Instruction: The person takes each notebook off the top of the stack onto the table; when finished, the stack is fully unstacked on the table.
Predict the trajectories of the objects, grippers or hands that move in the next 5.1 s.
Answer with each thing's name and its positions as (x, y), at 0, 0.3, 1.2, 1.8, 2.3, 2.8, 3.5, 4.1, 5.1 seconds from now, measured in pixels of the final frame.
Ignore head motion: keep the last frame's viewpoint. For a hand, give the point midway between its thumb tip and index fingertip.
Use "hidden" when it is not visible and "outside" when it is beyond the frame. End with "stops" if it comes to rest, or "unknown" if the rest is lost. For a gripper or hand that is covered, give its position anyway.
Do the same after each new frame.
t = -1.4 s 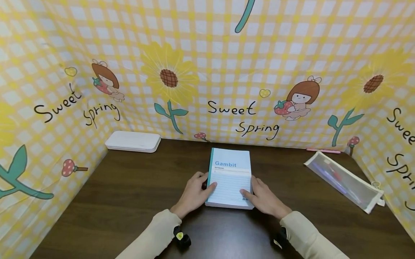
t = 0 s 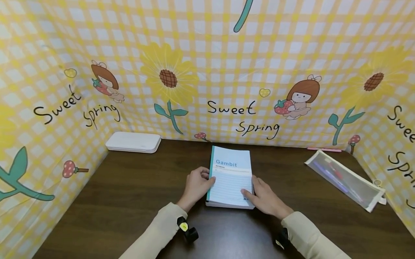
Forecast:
blue Gambit notebook: (231, 175) (231, 174) (218, 170) (152, 183) (137, 186) (133, 185) stops
left hand: (207, 174) (208, 171) (194, 167) (129, 182) (112, 187) (106, 187) (111, 180) (198, 174) (207, 173)

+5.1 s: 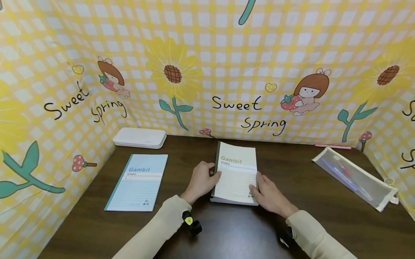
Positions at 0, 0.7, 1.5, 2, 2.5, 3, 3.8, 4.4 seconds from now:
beige Gambit notebook: (236, 172) (235, 171) (193, 169) (180, 178) (183, 180) stops
left hand: (212, 169) (212, 166) (170, 166) (157, 175) (160, 182) (162, 176) (206, 184) (210, 186)

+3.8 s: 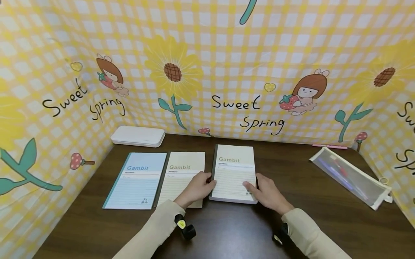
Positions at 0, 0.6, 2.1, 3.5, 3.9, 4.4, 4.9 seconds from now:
beige Gambit notebook: (234, 172) (235, 172) (290, 176) (287, 181) stops
left hand: (205, 182) (209, 185) (212, 180) (212, 179) (212, 181) (212, 180) (210, 173)
right hand: (240, 178) (244, 181) (297, 183) (260, 182) (242, 188) stops

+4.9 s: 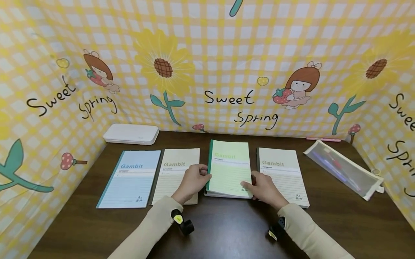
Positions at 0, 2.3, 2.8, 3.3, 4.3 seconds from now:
green Gambit notebook: (230, 168) hidden (107, 242) stops

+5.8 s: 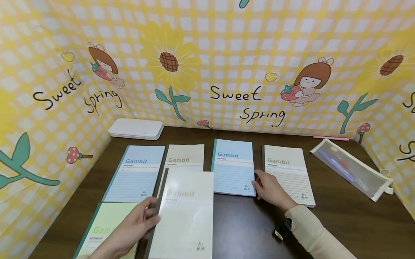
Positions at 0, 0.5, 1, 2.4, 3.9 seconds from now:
beige Gambit notebook: (184, 212) (180, 225) (176, 238) stops

